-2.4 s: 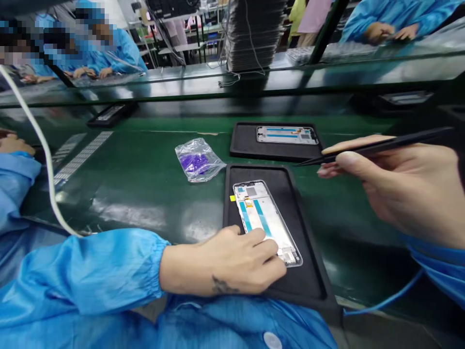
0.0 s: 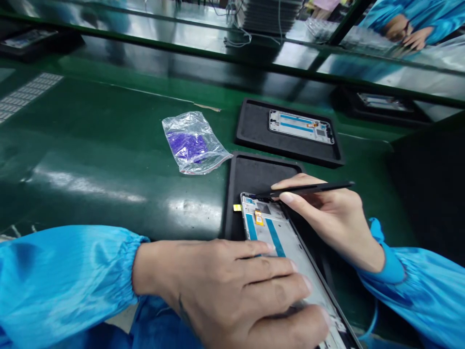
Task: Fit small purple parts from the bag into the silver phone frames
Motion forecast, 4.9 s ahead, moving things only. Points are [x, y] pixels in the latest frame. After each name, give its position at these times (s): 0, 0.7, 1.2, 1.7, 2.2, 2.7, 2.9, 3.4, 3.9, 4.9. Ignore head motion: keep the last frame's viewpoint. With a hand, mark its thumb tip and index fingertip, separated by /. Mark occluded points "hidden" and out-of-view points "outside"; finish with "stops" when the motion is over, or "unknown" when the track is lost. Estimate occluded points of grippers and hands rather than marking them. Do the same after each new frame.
black tweezers: [309, 189] [310, 208] [301, 188] [300, 182] [300, 182] [301, 182] [304, 182] [306, 185] [302, 187] [384, 191]
silver phone frame: [292, 264] [292, 264] [291, 265] [290, 264] [290, 264] [290, 264] [290, 264] [290, 264] [290, 264] [288, 255]
left hand: [308, 341]/[308, 317] [303, 337]/[305, 316] [306, 334]/[308, 316] [309, 340]/[304, 317] [305, 335]/[304, 315] [305, 337]/[301, 315] [307, 339]/[303, 316] [305, 339]/[301, 316] [309, 340]/[302, 315] [294, 319]/[312, 302]
right hand: [277, 192]/[276, 203] [278, 207]/[270, 195] [275, 191]/[272, 194] [277, 186]/[273, 191] [275, 185]/[271, 189] [275, 185]/[273, 192] [278, 186]/[274, 189] [280, 189]/[278, 196] [276, 191]/[272, 192] [331, 183]/[321, 167]

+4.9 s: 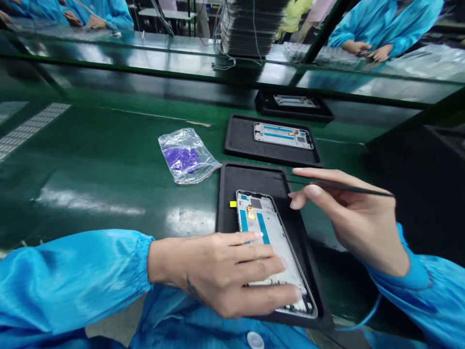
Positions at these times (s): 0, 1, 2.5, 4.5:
black tweezers: [341, 187] [296, 238] hidden outside
silver phone frame: [272, 250] [262, 234] [183, 88] [146, 86]
black foam tray: [267, 242] [267, 242] [186, 105] [142, 86]
silver phone frame: [295, 101] [295, 101] [295, 101] [255, 226]
black foam tray: [294, 105] [294, 105] [286, 89] [265, 247]
left hand: [278, 306]/[294, 291] [270, 273]/[284, 255] [165, 86]/[165, 90] [255, 278]/[251, 258]
right hand: [302, 184]/[293, 171] [287, 236]/[270, 225] [243, 87]/[246, 80] outside

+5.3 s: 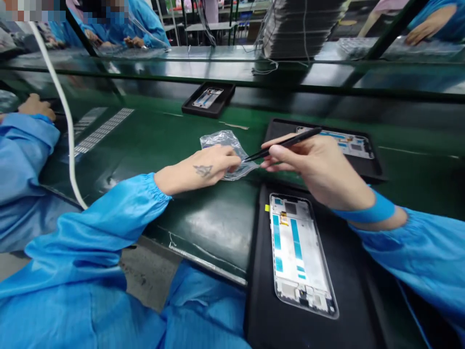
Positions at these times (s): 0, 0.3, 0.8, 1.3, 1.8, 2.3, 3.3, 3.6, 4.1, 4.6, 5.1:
black tweezers: [283, 144] [261, 163] [261, 164] [262, 163] [262, 164] [262, 164] [262, 163] [270, 159] [377, 187] [347, 195] [343, 194]
left hand: [227, 165]/[233, 171] [226, 167]/[233, 171] [229, 167]/[233, 169] [229, 164]/[232, 171] [232, 167]/[232, 171] [230, 161]/[233, 168] [231, 172]/[233, 174] [237, 157]/[239, 162] [287, 199]/[290, 203] [285, 201]/[290, 198] [281, 199]/[295, 198]
right hand: [265, 148]/[263, 149] [250, 164]/[246, 167] [252, 165]/[250, 174] [251, 165]/[246, 167] [250, 166]/[246, 167] [250, 166]/[246, 167] [251, 167]/[246, 167] [258, 162]/[253, 163] [339, 185]/[334, 181] [317, 197]/[310, 199] [312, 198]/[306, 199]

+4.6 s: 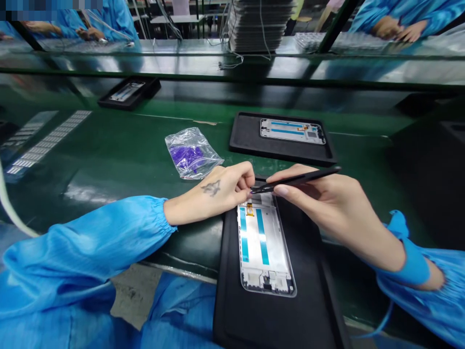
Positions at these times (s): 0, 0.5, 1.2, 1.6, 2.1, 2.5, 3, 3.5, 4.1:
black tweezers: [296, 179] [293, 179] [307, 167] [314, 161] [311, 162] [328, 173] [306, 187] [292, 191] [302, 182]
silver phone frame: [264, 240] [264, 240] [263, 236] [275, 238] [282, 231] [291, 254] [296, 261] stops
left hand: [249, 191]/[252, 189] [245, 190]/[257, 188] [262, 289]/[259, 281] [280, 330]/[323, 325] [298, 280]/[350, 315] [304, 301]/[314, 288] [318, 308]/[322, 287] stops
right hand: [273, 185]/[269, 187] [268, 186]/[265, 187] [281, 171]/[282, 178] [291, 164]/[288, 165] [290, 164]/[289, 165] [300, 173]/[296, 176] [285, 189]/[277, 189] [276, 194]/[269, 192] [282, 187]/[279, 192]

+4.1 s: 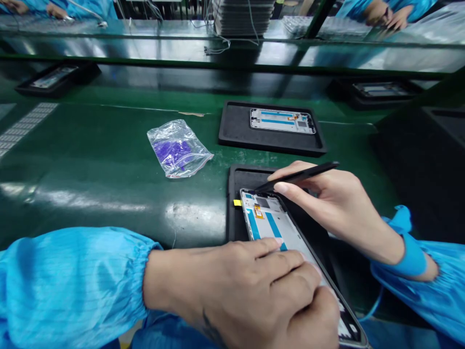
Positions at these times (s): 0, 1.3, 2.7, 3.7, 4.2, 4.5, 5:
black tweezers: [296, 176] [292, 174] [289, 179] [291, 178] [291, 180] [290, 182] [344, 156]
silver phone frame: [294, 262] [294, 263] [295, 264] [297, 265] [296, 265] [297, 266] [258, 258]
left hand: [319, 312]/[319, 289] [329, 318]/[322, 290] [328, 317]/[324, 292] [329, 323]/[323, 299] [328, 317]/[322, 294] [325, 322]/[321, 294] [259, 320]/[287, 303]
right hand: [276, 182]/[272, 187] [272, 178]/[269, 177] [271, 184]/[265, 181] [273, 185]/[267, 184] [271, 185]/[264, 183] [272, 186]/[264, 184] [315, 156]/[309, 157]

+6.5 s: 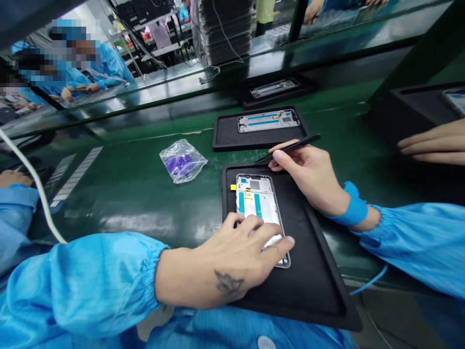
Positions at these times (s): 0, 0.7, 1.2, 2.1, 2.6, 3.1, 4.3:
black tweezers: [285, 151] [292, 151] [304, 144] [360, 126] [338, 143] [305, 158] [416, 94]
silver phone frame: [260, 217] [257, 220] [258, 218] [202, 147] [175, 108] [176, 111] [144, 105]
black foam tray: [280, 242] [280, 242] [280, 242] [206, 162] [177, 114] [179, 114] [145, 108]
silver phone frame: [275, 88] [275, 88] [275, 88] [275, 88] [275, 88] [275, 88] [227, 139]
black foam tray: [278, 91] [278, 91] [278, 91] [278, 91] [278, 91] [278, 91] [221, 154]
left hand: [254, 256]/[288, 237] [232, 239]/[228, 203] [229, 227]/[211, 177] [178, 156]/[179, 138] [164, 99]/[164, 103] [191, 90]/[189, 88] [183, 158]/[188, 130]
right hand: [269, 151]/[270, 155] [274, 149]/[274, 153] [286, 139]/[284, 144] [345, 117]/[332, 120] [321, 139]/[309, 148] [292, 154]/[286, 161] [386, 87]/[367, 103]

